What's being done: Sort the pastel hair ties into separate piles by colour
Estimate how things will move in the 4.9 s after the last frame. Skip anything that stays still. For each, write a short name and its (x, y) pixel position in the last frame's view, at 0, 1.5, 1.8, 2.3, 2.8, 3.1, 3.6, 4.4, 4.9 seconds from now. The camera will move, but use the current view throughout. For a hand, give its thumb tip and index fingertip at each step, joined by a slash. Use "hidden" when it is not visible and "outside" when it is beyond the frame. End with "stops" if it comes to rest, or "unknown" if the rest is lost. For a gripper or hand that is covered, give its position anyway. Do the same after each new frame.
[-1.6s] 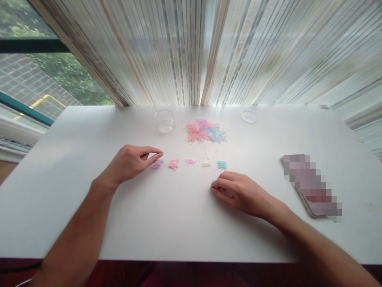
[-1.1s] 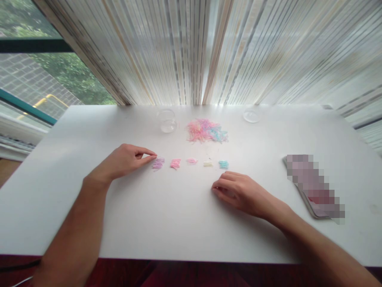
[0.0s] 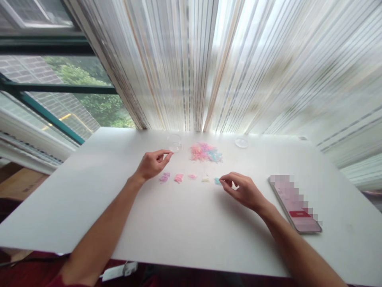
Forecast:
left hand: (171, 155)/(172, 155) (214, 165)/(226, 161) (213, 159)/(213, 161) (201, 156)/(206, 153) (204, 156)/(211, 152) (205, 155)/(208, 156) (206, 148)/(206, 150) (205, 148)/(204, 151) (210, 153)/(209, 156)
right hand: (223, 182)/(220, 184) (240, 162)/(235, 165) (241, 162)/(236, 164) (240, 163)/(236, 166) stops

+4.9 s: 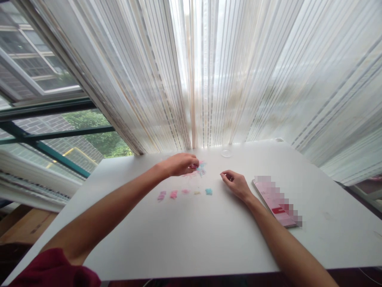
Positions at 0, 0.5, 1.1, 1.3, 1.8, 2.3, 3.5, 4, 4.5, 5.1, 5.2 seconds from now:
small bunch of mixed pastel hair ties: (198, 167) (197, 226) (194, 224) stops
large pile of mixed pastel hair ties: (197, 172) (197, 172) (197, 172) (197, 172) (197, 172) (192, 167) (189, 168) (192, 169) stops
left hand: (194, 170)/(195, 172) (193, 227)/(191, 227) (185, 183)/(186, 181) (187, 181)/(188, 184) (193, 161)/(194, 159) (193, 171)/(189, 160) (191, 158)/(190, 154) (183, 190)/(184, 193) (190, 229)/(194, 212) (188, 219)/(190, 219) (189, 222)/(192, 217)
right hand: (221, 174)/(221, 177) (220, 176)/(220, 179) (220, 175)/(220, 178) (220, 176)/(220, 178) (221, 176)/(218, 176) (193, 180)/(195, 160) (191, 158)/(188, 160) (206, 175)/(206, 178) (202, 224)/(199, 216) (203, 218)/(202, 220) (202, 217)/(201, 219)

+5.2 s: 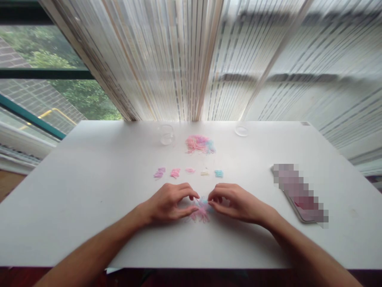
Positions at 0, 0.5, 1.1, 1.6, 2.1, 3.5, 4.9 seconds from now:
light pink hair tie: hidden (203, 198) (202, 199) (202, 199) (192, 191) (192, 171) hidden
light pink hair tie: hidden hidden hidden (204, 199) (206, 196) (206, 198) (203, 190)
left hand: (195, 208)/(198, 202) (200, 200)/(201, 199) (197, 201)/(200, 201) (197, 201)/(198, 200) (188, 190)/(189, 191) (187, 171)/(191, 172) (198, 193)/(200, 193)
right hand: (212, 204)/(210, 206) (208, 200)/(207, 202) (207, 202)/(205, 198) (207, 201)/(205, 202) (211, 197)/(209, 199) (211, 198)/(209, 202) (206, 190)/(205, 191)

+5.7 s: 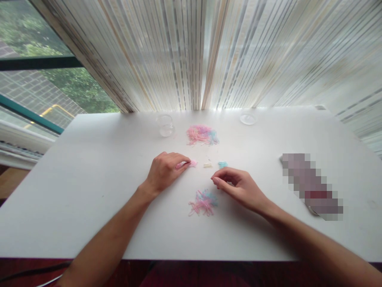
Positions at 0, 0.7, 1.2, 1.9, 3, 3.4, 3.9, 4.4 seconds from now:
left hand: (188, 163)/(189, 164) (195, 197)/(206, 194) (199, 197)/(204, 196) (200, 197)/(203, 197) (203, 201)/(204, 195) (205, 196)/(206, 196) (205, 193)/(206, 193) (203, 191)/(203, 192)
right hand: (213, 179)/(212, 183) (216, 201)/(212, 196) (218, 200)/(212, 198) (215, 196)/(212, 198) (216, 196)/(216, 200) (214, 196)/(212, 199) (214, 191)/(210, 195) (216, 190)/(212, 193)

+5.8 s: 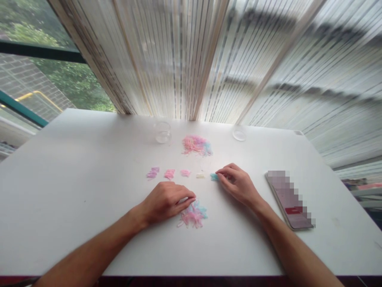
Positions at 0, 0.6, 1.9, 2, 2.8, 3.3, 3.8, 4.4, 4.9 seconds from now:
pink hair tie: (196, 199) (196, 199) (175, 174) (173, 172) (183, 174) stops
left hand: (192, 199)/(193, 200) (193, 200)/(195, 201) (171, 175)/(175, 175) (168, 172)/(170, 170) (178, 174)/(180, 173) (177, 177)/(180, 174) (177, 177)/(178, 178) stops
right hand: (219, 175)/(216, 175) (217, 184)/(214, 183) (207, 197)/(204, 199) stops

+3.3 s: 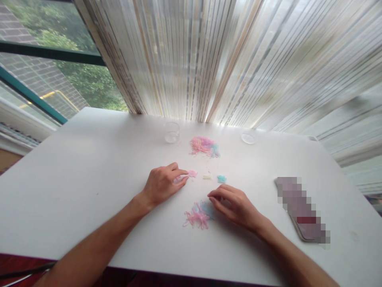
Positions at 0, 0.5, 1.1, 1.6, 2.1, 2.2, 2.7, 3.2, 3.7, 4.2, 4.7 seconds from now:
left hand: (184, 177)/(187, 174) (184, 177)/(185, 178) (185, 178)/(185, 178) (184, 178)/(185, 180) (185, 177)/(185, 179) (184, 177)/(184, 180) (184, 174)/(185, 177) (186, 175)/(186, 175) (187, 176)/(189, 173) (189, 177)/(191, 174) (193, 202)/(195, 203)

